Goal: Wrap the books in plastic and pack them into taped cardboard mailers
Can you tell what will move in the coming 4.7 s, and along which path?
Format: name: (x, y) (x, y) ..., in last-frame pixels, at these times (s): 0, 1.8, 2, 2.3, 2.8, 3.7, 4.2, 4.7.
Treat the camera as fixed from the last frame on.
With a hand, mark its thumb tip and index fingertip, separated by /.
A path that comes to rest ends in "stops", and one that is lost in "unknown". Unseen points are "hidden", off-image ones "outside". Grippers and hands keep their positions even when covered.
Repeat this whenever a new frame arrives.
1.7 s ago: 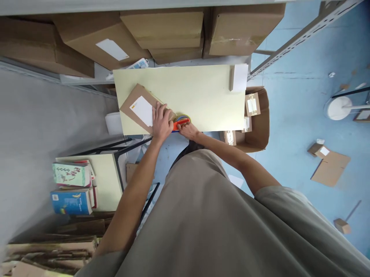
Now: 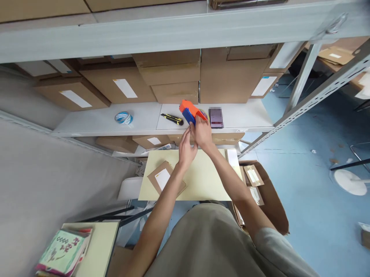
small cardboard mailer box: (165, 180) (192, 175) (198, 174) (199, 180) (200, 183) (199, 170) stops
right hand: (192, 123)/(194, 120) (210, 164)/(204, 168) unknown

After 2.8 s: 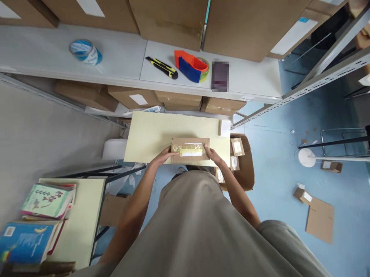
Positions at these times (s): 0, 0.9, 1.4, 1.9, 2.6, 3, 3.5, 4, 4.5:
small cardboard mailer box: (190, 149) (190, 136) stops
white shipping label: hidden hidden hidden hidden (227, 125) (225, 127) (229, 126) (230, 118) (230, 118)
left hand: (179, 152)/(180, 146) (176, 154)/(171, 144) (200, 146)/(201, 140) (216, 148)/(217, 144) (220, 146)/(222, 141) (220, 148)/(221, 143) (222, 144)/(223, 138) (225, 133)/(223, 123) (225, 132)/(223, 123)
right hand: (203, 145)/(200, 148) (210, 155)/(214, 147) (225, 139)/(225, 133) (223, 129)/(222, 118) (231, 126)/(228, 126) (225, 136)/(222, 128) (233, 120)/(231, 121) (233, 109)/(231, 111) (233, 110)/(230, 111)

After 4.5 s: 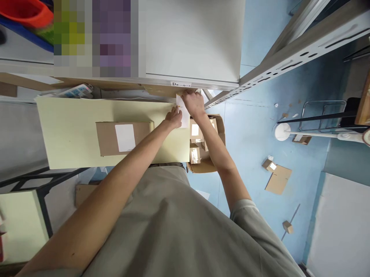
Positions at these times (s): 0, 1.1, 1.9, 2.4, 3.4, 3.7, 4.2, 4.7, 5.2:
white shipping label: (183, 108) (188, 111) (73, 165) (30, 174) (3, 197) (7, 180) (26, 185) (41, 168) (73, 162)
left hand: (181, 124)/(181, 111) (182, 126)/(179, 116) (52, 189)/(59, 188) (3, 201)/(19, 196) outside/(11, 195) (20, 169)/(18, 169) unknown
right hand: (184, 96)/(183, 97) (194, 116)/(193, 119) (88, 153)/(107, 154) (43, 161)/(70, 161) outside/(3, 199) (21, 189)/(23, 191) (27, 189)/(40, 189) (41, 181)/(43, 183) (75, 170)/(78, 170)

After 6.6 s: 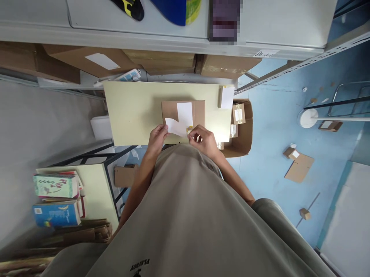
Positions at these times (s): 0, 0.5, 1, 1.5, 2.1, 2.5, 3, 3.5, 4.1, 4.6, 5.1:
white shipping label: (178, 129) (182, 119) stops
left hand: (169, 126)/(168, 129) (173, 111)/(172, 112) (183, 105)/(183, 105) (186, 106)/(184, 105) (185, 105)/(184, 104) (184, 105)/(184, 104) (184, 105)/(184, 105) (185, 105)/(184, 104) (184, 105)/(184, 104) (181, 104)/(180, 97) (182, 132)/(184, 119)
right hand: (190, 137)/(189, 140) (192, 128)/(193, 132) (187, 128)/(189, 133) (186, 129)/(186, 132) (187, 129)/(185, 132) (187, 129)/(184, 133) (190, 129)/(190, 124) (189, 129)/(187, 124) (189, 118)/(187, 111) (184, 112)/(185, 103) (182, 123)/(186, 108)

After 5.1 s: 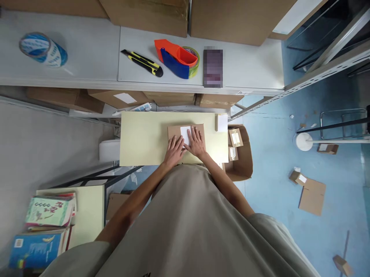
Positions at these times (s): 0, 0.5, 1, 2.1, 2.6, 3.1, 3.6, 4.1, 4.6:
small cardboard mailer box: (186, 138) (186, 140) (184, 142) (241, 156) (264, 172) (259, 168) (250, 169) hidden hidden
white shipping label: (186, 136) (186, 136) hidden (244, 149) hidden hidden hidden hidden hidden
left hand: (184, 150)/(186, 140) (172, 156)/(170, 149) (164, 146)/(167, 144) (227, 158)/(224, 150) (258, 167)/(258, 159) (241, 154)/(242, 149) (206, 156)/(198, 152) (114, 207)/(117, 221) (55, 258)/(63, 268)
right hand: (184, 143)/(188, 131) (206, 148)/(207, 144) (205, 139)/(206, 134) (255, 172)/(250, 169) (270, 184)/(266, 182) (265, 168)/(260, 165) (247, 148)/(240, 145) (153, 173)/(154, 166) (33, 238)/(51, 223)

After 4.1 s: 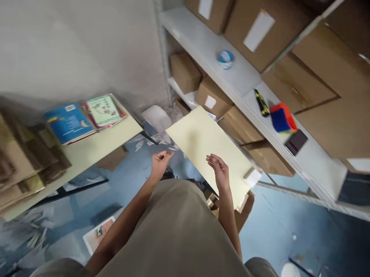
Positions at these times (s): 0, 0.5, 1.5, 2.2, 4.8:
stack of thin colorful books: (104, 112) (104, 112) (115, 110) (119, 104) (126, 106)
left hand: (173, 153)/(162, 163) (101, 142)/(95, 153) (111, 121)/(108, 116) (115, 124)/(116, 115) (109, 110)/(116, 114)
right hand: (214, 159)/(211, 156) (125, 121)/(130, 122) (115, 110)/(123, 109) (115, 101)/(124, 101) (121, 102)/(130, 106)

